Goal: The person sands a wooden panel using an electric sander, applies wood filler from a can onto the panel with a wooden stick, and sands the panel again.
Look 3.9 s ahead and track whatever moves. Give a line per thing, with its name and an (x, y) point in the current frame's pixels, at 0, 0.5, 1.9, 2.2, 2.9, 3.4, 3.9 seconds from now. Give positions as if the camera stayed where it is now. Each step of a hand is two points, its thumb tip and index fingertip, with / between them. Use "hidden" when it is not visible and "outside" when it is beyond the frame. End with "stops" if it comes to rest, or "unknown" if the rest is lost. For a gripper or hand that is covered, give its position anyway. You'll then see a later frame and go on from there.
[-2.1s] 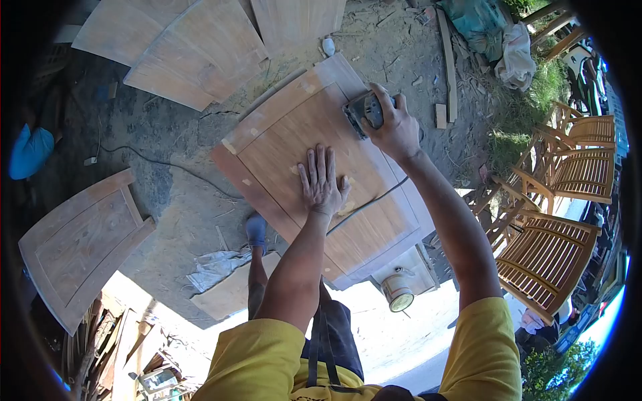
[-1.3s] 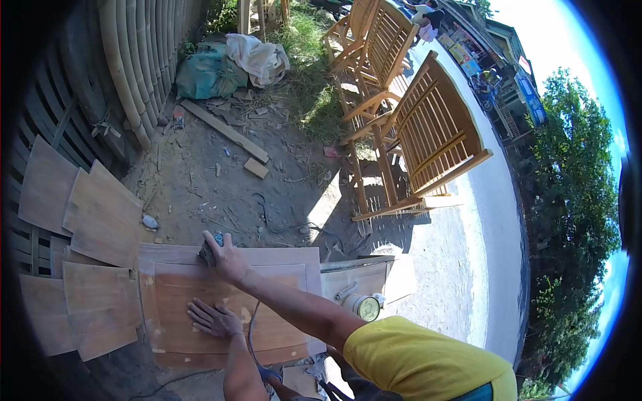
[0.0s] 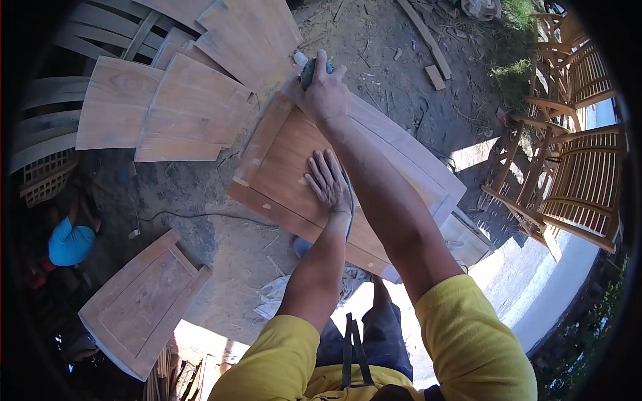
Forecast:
teal electric palm sander: (312, 72) (353, 94) (425, 182) (374, 141) (304, 102) (418, 177) (374, 143)
right hand: (301, 87)/(325, 52) (337, 110)/(361, 74) (421, 187)/(451, 169) (368, 151)/(390, 114) (303, 111)/(309, 71) (417, 178)/(449, 163) (344, 146)/(372, 124)

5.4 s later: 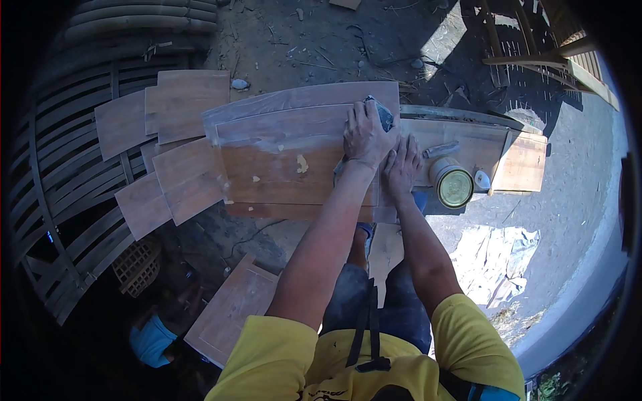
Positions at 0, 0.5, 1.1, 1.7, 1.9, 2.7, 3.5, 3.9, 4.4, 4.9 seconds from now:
teal electric palm sander: (377, 115) (269, 120) (201, 144) (206, 162) (214, 191) (205, 147) (207, 181) (220, 205) (224, 217) (227, 222)
left hand: (392, 116)/(369, 104) (279, 116)/(258, 117) (191, 132)/(184, 143) (201, 153)/(193, 159) (208, 186)/(200, 190) (200, 137)/(191, 143) (203, 174)/(195, 178) (220, 202)/(210, 204) (223, 213)/(213, 213) (226, 220)/(217, 221)
right hand: (391, 151)/(402, 135) (379, 142)/(404, 131) stops

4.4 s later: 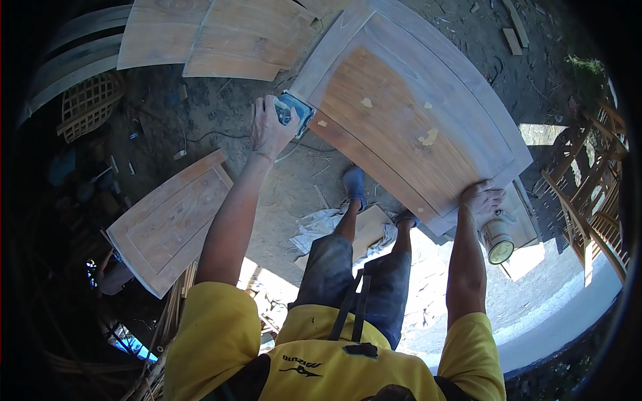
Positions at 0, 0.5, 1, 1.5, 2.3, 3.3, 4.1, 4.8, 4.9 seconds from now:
teal electric palm sander: (292, 112) (287, 120) (285, 119) (323, 74) (316, 57) (329, 48) (366, 35) (388, 52) (391, 53)
left hand: (293, 106)/(278, 97) (288, 118)/(273, 110) (287, 116)/(271, 110) (365, 55)/(347, 43) (355, 31)/(334, 21) (344, 46)/(326, 33) (375, 21)/(355, 5) (392, 34)/(371, 16) (395, 35)/(372, 16)

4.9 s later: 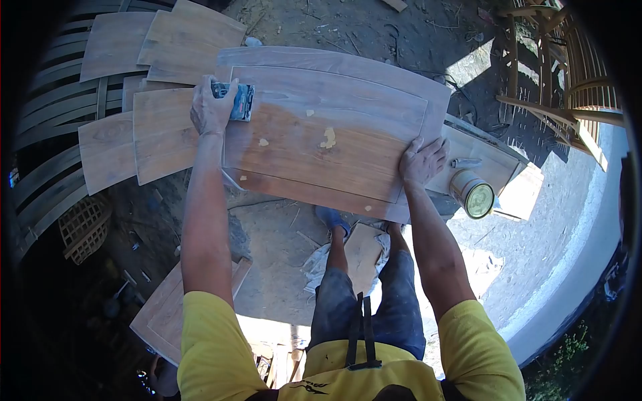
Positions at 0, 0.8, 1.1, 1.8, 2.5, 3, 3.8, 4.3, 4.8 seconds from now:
teal electric palm sander: (233, 99) (340, 98) (382, 114) (373, 118) (368, 123) (366, 124) (359, 127) stops
flat wooden stick: (506, 214) (506, 214) (506, 214) (502, 189) (515, 250) (522, 235) (518, 164) (518, 171) (517, 190)
left hand: (237, 80)/(215, 79) (356, 91)/(333, 75) (404, 111)/(385, 93) (401, 120)/(384, 98) (393, 130)/(384, 97) (393, 134)/(382, 102) (462, 147)/(473, 123) (470, 136)/(473, 120) (469, 136)/(472, 121)
right hand: (419, 138)/(444, 136) (419, 139)/(445, 138) (427, 147)/(452, 145) (504, 188)/(510, 190) (520, 259)/(521, 254) (524, 249)/(527, 237) (519, 175)/(522, 164) (519, 188)/(522, 175) (518, 203)/(522, 194)

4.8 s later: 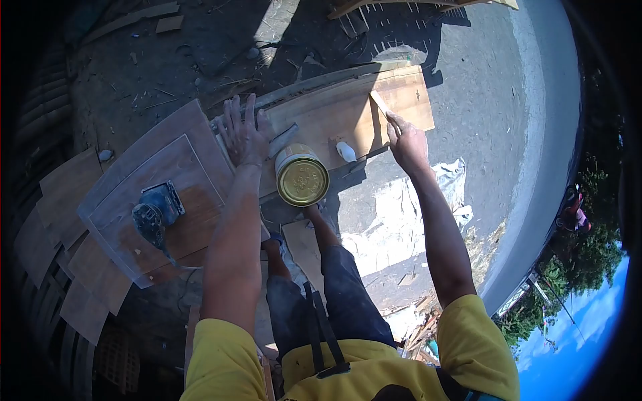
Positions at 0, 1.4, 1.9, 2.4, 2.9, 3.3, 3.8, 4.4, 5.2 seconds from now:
flat wooden stick: (385, 110) (332, 222) (302, 212) (302, 196) (311, 203) (306, 209) (340, 214) (264, 307) (134, 302)
round gold can lid: (303, 181) (270, 215) (306, 228) (308, 227) (308, 226) (310, 226) (308, 227) (300, 182) (300, 182)
left hand: (259, 115)/(252, 96) (293, 230)/(262, 189) (311, 243)/(306, 206) (313, 244)/(305, 206) (313, 245)/(306, 206) (315, 245)/(307, 206) (319, 244)/(304, 206) (276, 267)/(244, 253) (246, 311)/(241, 308)
right hand: (391, 128)/(391, 111) (355, 216)/(349, 200) (328, 202)/(325, 193) (325, 186)/(324, 179) (338, 190)/(335, 182) (340, 197)/(321, 184) (367, 209)/(360, 195) (284, 291)/(276, 276) (144, 289)/(137, 286)

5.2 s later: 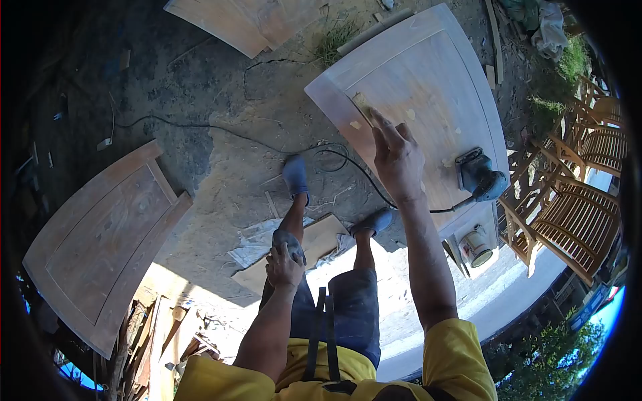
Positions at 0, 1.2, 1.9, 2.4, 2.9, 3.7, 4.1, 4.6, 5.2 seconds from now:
flat wooden stick: (367, 111) (362, 94) (349, 96) (358, 87) (366, 82) (346, 90) (363, 88) (371, 78) (354, 111)
right hand: (376, 131)/(374, 112) (368, 112)/(365, 96) (357, 116)/(351, 98) (365, 107)/(363, 93) (375, 100)/(370, 85) (356, 108)/(354, 92) (369, 104)/(367, 90) (379, 96)/(376, 82) (357, 131)/(355, 113)

